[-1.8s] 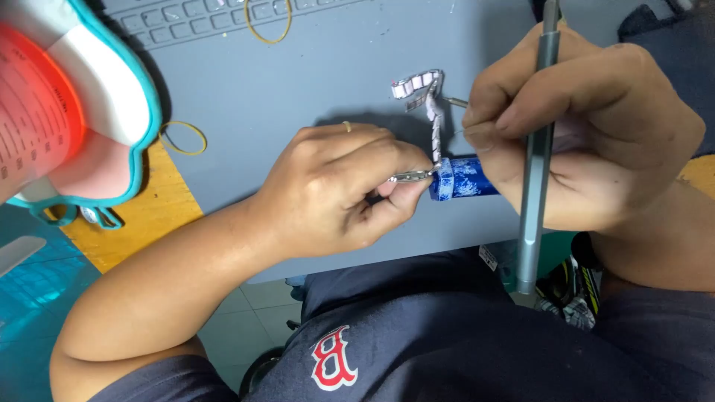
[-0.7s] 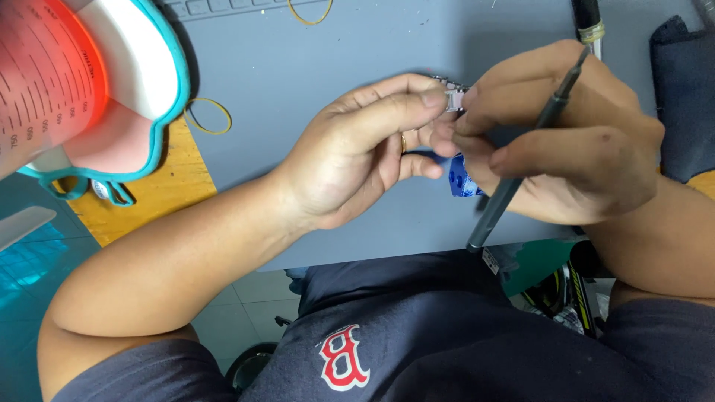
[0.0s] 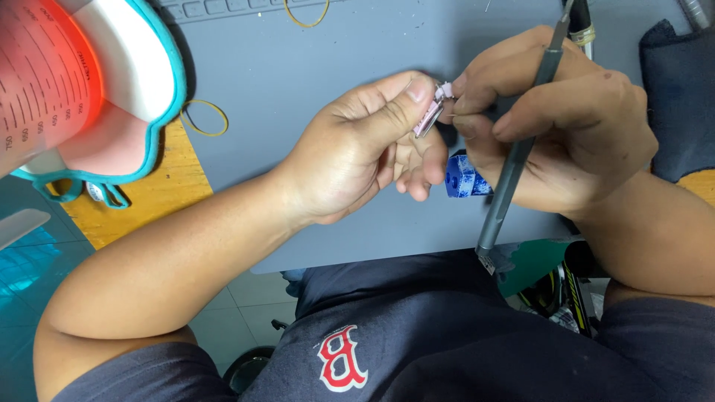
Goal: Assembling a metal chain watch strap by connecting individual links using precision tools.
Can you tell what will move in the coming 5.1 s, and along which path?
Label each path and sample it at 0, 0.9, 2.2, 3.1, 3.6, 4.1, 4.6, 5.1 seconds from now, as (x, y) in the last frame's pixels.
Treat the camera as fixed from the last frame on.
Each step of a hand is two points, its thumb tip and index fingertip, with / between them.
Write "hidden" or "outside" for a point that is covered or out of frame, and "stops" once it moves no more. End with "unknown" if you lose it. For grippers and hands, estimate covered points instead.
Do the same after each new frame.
pink rectangular watch case: (428, 118) (433, 122) (436, 117) (440, 113) (440, 117) (439, 109) (450, 121) (441, 136)
pink and silver link watch strap: (444, 90) (447, 91) (439, 75) hidden hidden (454, 119) (445, 111) (436, 103)
gray precision screwdriver: (523, 140) (515, 132) (508, 130) (520, 140) (516, 144) (542, 134) (542, 134) (553, 149)
small metal screwdriver bit: (451, 99) (449, 107) (451, 101) (461, 108) (459, 113) (462, 100) (472, 111) (473, 110)
left hand: (423, 88)/(421, 134) (428, 94)/(441, 136) (426, 94)/(435, 124) (438, 125)/(446, 114) (437, 131)/(445, 118) (440, 125)/(451, 118) (449, 136)/(461, 129) (451, 143)/(456, 120)
right hand: (463, 120)/(504, 130) (453, 106)/(496, 134) (459, 101)/(494, 124) (474, 111)/(515, 113) (477, 128)/(507, 137) (475, 117)/(533, 97) (466, 116)/(525, 131) (479, 125)/(541, 115)

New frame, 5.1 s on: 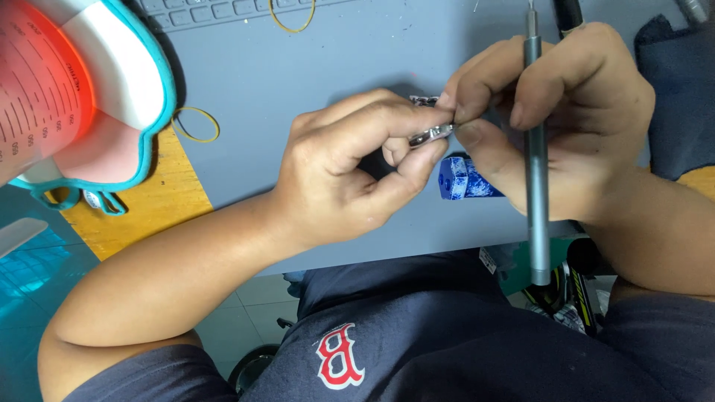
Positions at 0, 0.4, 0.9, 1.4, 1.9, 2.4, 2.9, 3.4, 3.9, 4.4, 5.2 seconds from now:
pink rectangular watch case: (430, 135) (426, 133) (416, 112) (427, 123) (426, 124) (426, 123) (420, 135) (391, 62) (359, 27) (358, 43) (402, 66)
pink and silver link watch strap: (425, 102) (419, 102) (447, 108) (455, 104) (446, 97) (446, 97) (446, 97) (446, 97) (397, 123) (426, 132) (496, 83)
gray precision screwdriver: (536, 147) (521, 149) (535, 137) (521, 143) (487, 150) (497, 143) (516, 148) (542, 99) (520, 43) stops
small metal screwdriver bit: (461, 108) (462, 106) (463, 104) (453, 120) (448, 119) (451, 126) (446, 136) (475, 108) stops
left hand: (441, 142)/(444, 119) (433, 142)/(438, 115) (430, 124)/(439, 92) (429, 126)/(443, 99) (423, 128)/(443, 100) (431, 131)/(447, 111) (436, 146)/(452, 149) (377, 58)/(410, 48) (341, 32)/(365, 39) (339, 49)/(366, 62) (397, 81)/(413, 58)
right hand: (469, 123)/(530, 112) (460, 129)/(523, 114) (473, 108)/(528, 117) (451, 116)/(488, 141) (467, 109)/(465, 149) (464, 119)/(472, 165) (451, 137)/(482, 127) (567, 45)/(529, 65) (400, 138)/(417, 121) (414, 121)/(408, 128) (565, 52)/(544, 70)

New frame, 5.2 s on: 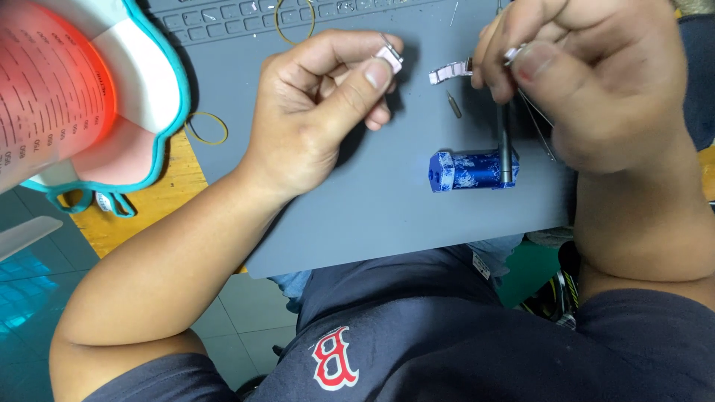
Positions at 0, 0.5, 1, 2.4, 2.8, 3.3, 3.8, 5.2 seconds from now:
pink rectangular watch case: (389, 59) (410, 102) (416, 109) (425, 128) (427, 132) (432, 135) (437, 138) (429, 141)
pink and silver link watch strap: (467, 68) (450, 78) (449, 73) (459, 80) (456, 76) (459, 74) (462, 72) (483, 60)
left hand: (385, 70)/(398, 53) (411, 111)/(428, 82) (420, 120)/(428, 82) (424, 130)/(443, 99) (430, 130)/(448, 102) (434, 133)/(447, 106) (439, 131)/(449, 107) (433, 140)/(441, 111)
right hand: (519, 40)/(505, 58) (460, 79)/(452, 84) (441, 97)/(444, 108) (449, 115)/(459, 128) (447, 119)/(462, 126) (448, 121)/(457, 130) (447, 120)/(462, 129) (453, 122)/(464, 118)

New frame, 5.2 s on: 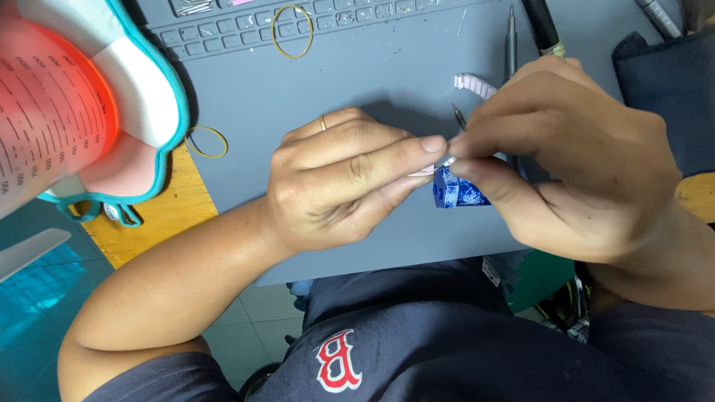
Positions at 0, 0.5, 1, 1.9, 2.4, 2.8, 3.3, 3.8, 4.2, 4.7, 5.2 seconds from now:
pink rectangular watch case: (422, 171) (418, 169) (425, 166) (403, 154) (397, 143) (396, 133) (386, 92) (395, 100) (400, 103) (405, 119) (410, 125)
pink and silver link watch strap: (480, 88) (498, 96) (476, 102) (499, 87) (528, 95) (440, 136) (473, 100) (506, 65) (496, 83) (485, 127) (469, 128)
left hand: (427, 168)/(434, 141) (426, 169)/(435, 136) (420, 160)/(440, 137) (396, 159)/(416, 121) (401, 154)/(409, 108) (402, 152)/(406, 92) (385, 125)/(402, 59) (402, 134)/(409, 64) (407, 130)/(413, 66) (415, 139)/(419, 84) (414, 138)/(423, 92)
right hand: (450, 148)/(461, 145) (449, 174)/(499, 179) (460, 174)/(519, 173) (450, 165)/(518, 196) (457, 180)/(486, 210) (435, 134)/(452, 128) (428, 105)/(432, 98) (542, 57)/(529, 42) (547, 56)/(528, 45) (563, 81)/(542, 72) (518, 109)/(503, 102)

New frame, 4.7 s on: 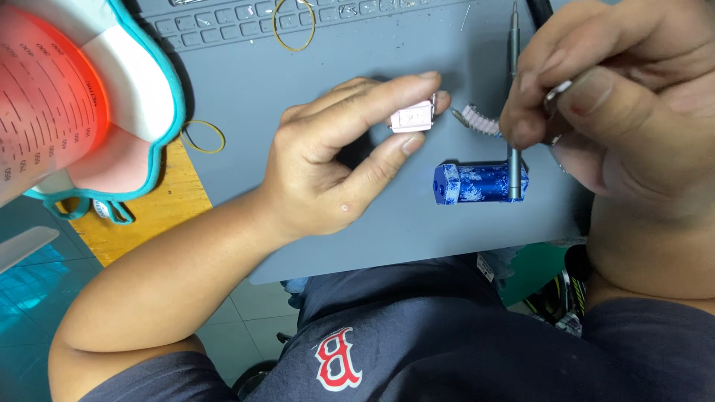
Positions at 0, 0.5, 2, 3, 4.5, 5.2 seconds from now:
pink rectangular watch case: (411, 117) (415, 123) (412, 119) (415, 126) (420, 127) (425, 133)
pink and silver link watch strap: (489, 125) (474, 127) (452, 116) (446, 123) (446, 120) (464, 123)
left hand: (420, 137)/(426, 81) (419, 137)/(430, 89) (415, 131)/(425, 84) (413, 137)/(432, 87) (424, 142)/(434, 97) (427, 147)/(442, 102)
right hand: (569, 80)/(547, 71) (523, 108)/(508, 100) (440, 122)/(463, 122) (441, 118)/(448, 129) (445, 119)/(450, 128) (451, 122)/(478, 117)

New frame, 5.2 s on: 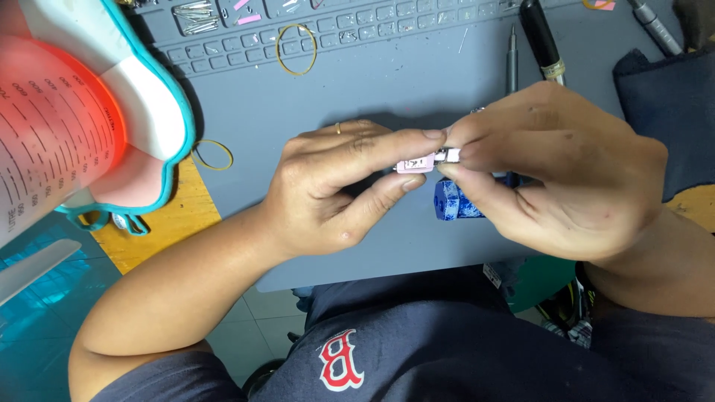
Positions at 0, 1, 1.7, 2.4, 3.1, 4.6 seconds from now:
pink rectangular watch case: (414, 164) (404, 155) (398, 164) (399, 175) (398, 173) (388, 165)
pink and silver link watch strap: (451, 154) (433, 149) (431, 156) (430, 168) (435, 164) (435, 113)
left hand: (417, 176)/(430, 136) (412, 164)/(422, 130) (403, 169)/(418, 144) (407, 180)/(415, 158) (405, 175)/(412, 158) (406, 167)/(400, 166)
right hand: (441, 152)/(464, 150) (429, 156)/(442, 155) (425, 150)/(439, 160) (425, 161)/(432, 170) (422, 158)/(443, 156) (418, 159)/(429, 157)

